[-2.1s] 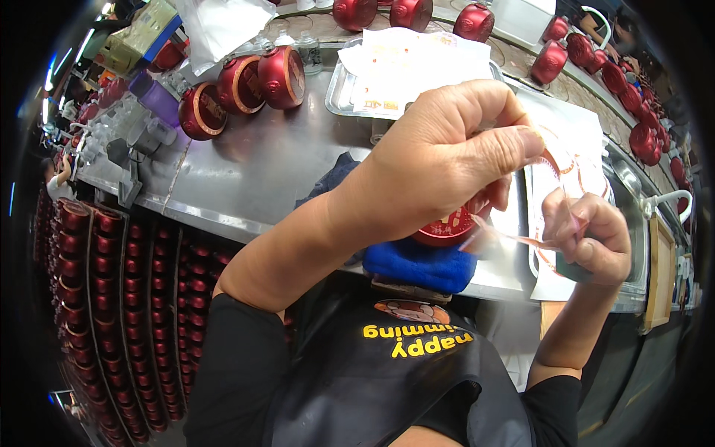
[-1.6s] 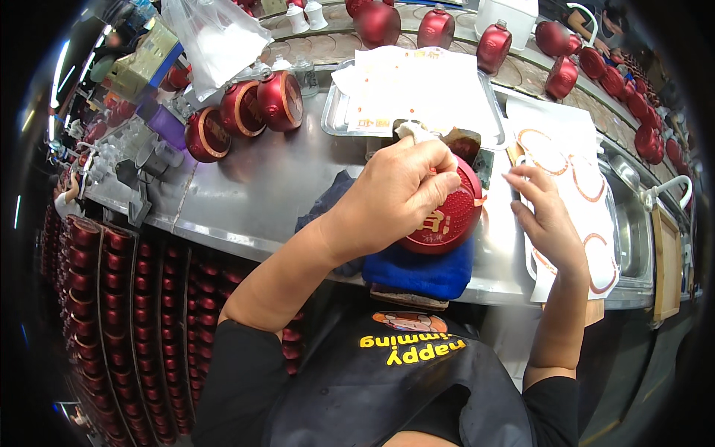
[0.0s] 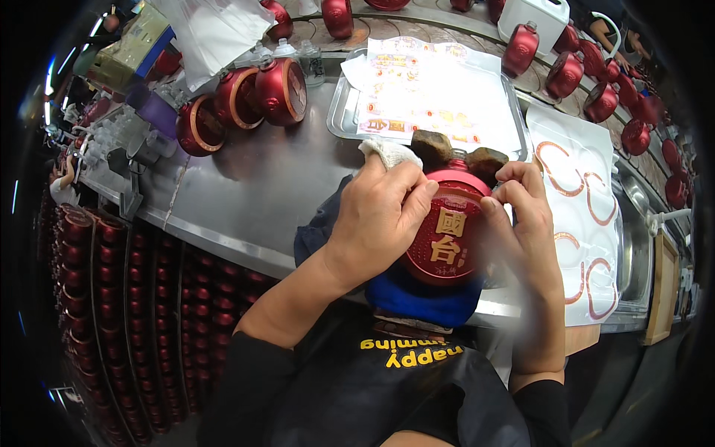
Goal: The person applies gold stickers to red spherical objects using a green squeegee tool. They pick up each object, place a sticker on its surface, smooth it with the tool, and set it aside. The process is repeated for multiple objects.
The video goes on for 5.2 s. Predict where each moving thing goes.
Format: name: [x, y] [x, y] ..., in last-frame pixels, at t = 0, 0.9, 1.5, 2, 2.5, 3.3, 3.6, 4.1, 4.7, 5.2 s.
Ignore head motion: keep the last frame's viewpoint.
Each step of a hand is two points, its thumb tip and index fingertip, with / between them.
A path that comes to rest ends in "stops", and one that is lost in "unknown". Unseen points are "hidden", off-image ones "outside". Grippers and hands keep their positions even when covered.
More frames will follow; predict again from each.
gold ring-shaped sticker: [460, 187] [454, 178] [453, 177] [455, 177] [454, 176] [450, 176] [441, 177] [429, 181] [427, 183] [418, 190]
left hand: [432, 187]/[418, 188] [432, 173]/[416, 176] [431, 173]/[417, 176] [432, 172]/[419, 174] [433, 170]/[418, 175] [430, 174]/[409, 180] [432, 180]/[405, 184] [411, 202]/[390, 215] [415, 182]/[407, 188] [407, 236]/[393, 239]
right hand: [486, 203]/[498, 205] [479, 216]/[475, 182] [475, 211]/[473, 177] [476, 211]/[475, 177] [477, 210]/[476, 179] [474, 210]/[470, 175] [465, 209]/[455, 174] [465, 209]/[457, 175] [463, 210]/[452, 173] [463, 210]/[447, 173]

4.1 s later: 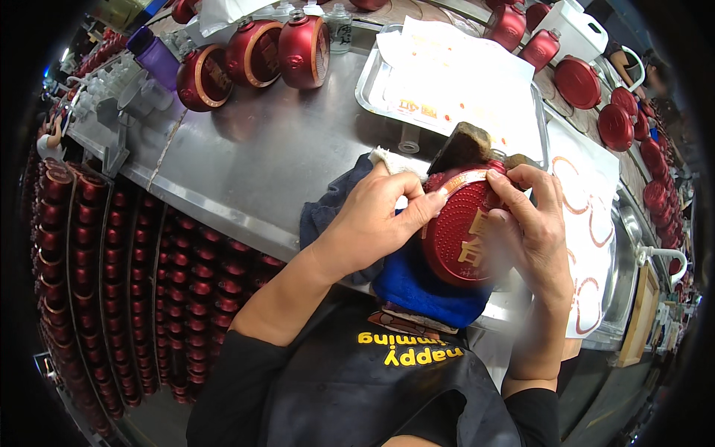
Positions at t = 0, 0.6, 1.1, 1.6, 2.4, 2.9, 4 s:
gold ring-shaped sticker: [465, 178] [463, 179] [452, 185] [452, 185] [460, 181] [452, 185] [460, 179]
left hand: [445, 197]/[417, 206] [454, 176]/[437, 180] [434, 231]/[418, 231] [433, 219]/[414, 200] [442, 182]/[443, 168] [441, 249]/[426, 180] [435, 238]/[424, 180]
right hand: [493, 212]/[494, 177] [492, 213]/[491, 174] [490, 212]/[485, 173] [491, 211]/[485, 172] [490, 212]/[484, 173] [493, 210]/[485, 172] [586, 248]/[603, 210]

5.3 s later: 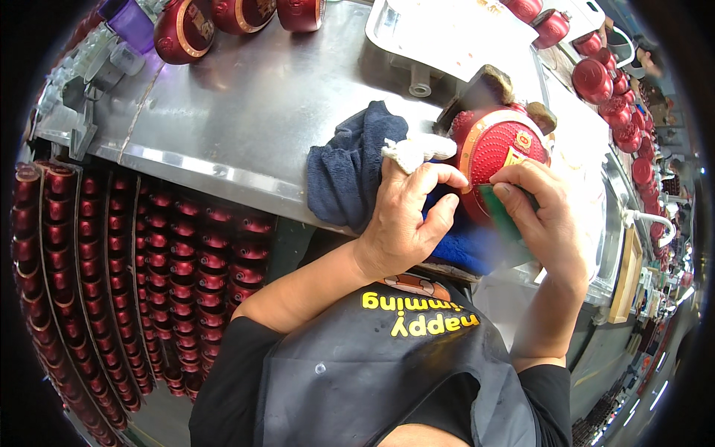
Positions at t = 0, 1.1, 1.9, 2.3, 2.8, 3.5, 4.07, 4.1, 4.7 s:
gold ring-shaped sticker: [492, 120] [490, 119] [500, 114] [500, 114] [500, 114] [535, 151] [519, 183] [518, 183] [523, 187]
green squeegee: [505, 212] [493, 208] [518, 243] [528, 256] [538, 269] hidden hidden hidden hidden
left hand: [451, 205]/[457, 186] [451, 205]/[456, 184] [446, 208]/[461, 188] [450, 182]/[443, 145] [463, 238]/[456, 167] [535, 185]/[532, 133] [537, 193]/[536, 145] [536, 192]/[536, 145] [526, 193]/[541, 153]
right hand: [497, 188]/[500, 184] [489, 185]/[490, 180] [517, 224]/[519, 216] [497, 269]/[502, 266] [550, 252]/[538, 242] [514, 199]/[535, 174] [532, 209]/[535, 198] [531, 209]/[534, 200] [514, 238]/[511, 230]

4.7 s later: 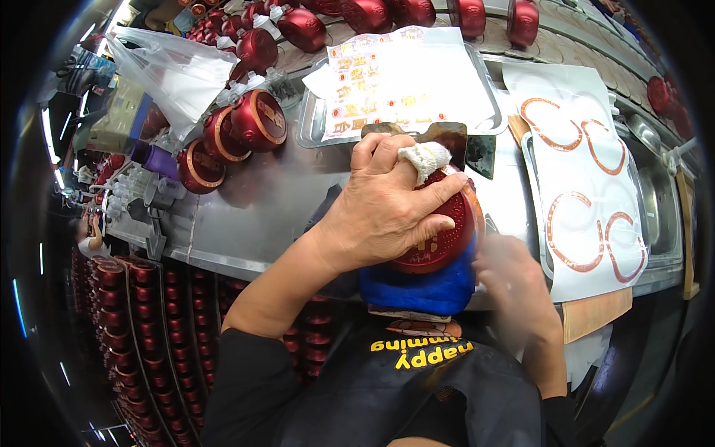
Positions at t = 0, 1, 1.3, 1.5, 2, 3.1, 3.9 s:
gold ring-shaped sticker: [476, 210] [458, 177] [470, 217] [469, 218] [439, 162] [459, 185] [461, 182]
left hand: [450, 224]/[456, 174] [463, 252]/[496, 189] [451, 230]/[474, 171] [452, 231]/[474, 176] [455, 255]/[473, 207] [443, 219]/[443, 165] [444, 214]/[446, 169]
right hand: [483, 266]/[483, 258] [472, 242]/[475, 245] [465, 258]/[471, 253] [464, 256]/[468, 253] [466, 255]/[466, 255] [480, 236]/[469, 196] [472, 229]/[462, 182]

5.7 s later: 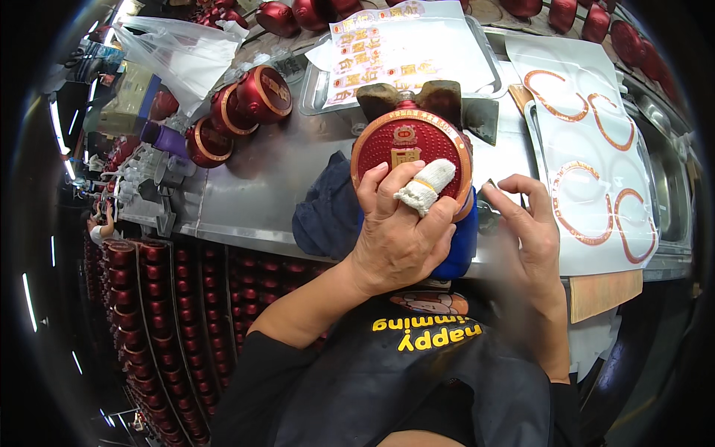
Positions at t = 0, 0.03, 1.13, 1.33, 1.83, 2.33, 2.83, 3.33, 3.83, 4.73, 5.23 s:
gold ring-shaped sticker: [416, 114] [416, 115] [413, 115] [411, 115] [412, 114] [411, 114] [404, 114] [406, 112] [402, 114] [396, 117] [402, 114]
left hand: [446, 229]/[451, 204] [446, 229]/[450, 204] [433, 228]/[435, 220] [430, 232]/[435, 222] [428, 235]/[431, 220] [401, 226]/[408, 226] [359, 232]/[382, 223] [394, 219]/[383, 217] [396, 216]/[382, 216] [390, 211]/[359, 173] [435, 278]/[408, 218]
right hand: [497, 231]/[478, 195] [504, 226]/[485, 184] [484, 233]/[457, 197] [481, 235]/[457, 197] [481, 233]/[460, 194] [479, 240]/[454, 203] [474, 244]/[441, 212] [475, 251]/[440, 219] [482, 249]/[442, 217] [491, 254]/[451, 215] [490, 256]/[452, 217]

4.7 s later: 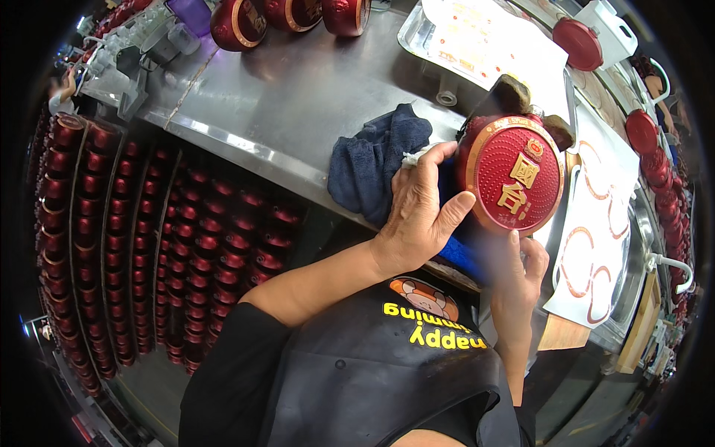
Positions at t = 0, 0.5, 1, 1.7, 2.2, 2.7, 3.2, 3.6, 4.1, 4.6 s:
green squeegee: hidden hidden hidden [546, 270] [539, 244] [530, 236] stops
left hand: [473, 202]/[449, 144] [469, 279]/[481, 215] [485, 224]/[445, 144] [466, 277]/[486, 216] [472, 218]/[438, 140] [476, 209]/[446, 130] [479, 216]/[448, 132] [482, 219]/[446, 132] [488, 225]/[448, 130] [476, 207]/[447, 128]
right hand: [510, 273]/[508, 228] [509, 274]/[509, 230] [512, 273]/[510, 228] [545, 264]/[567, 233] [546, 237]/[557, 225] [528, 228]/[536, 223] stops

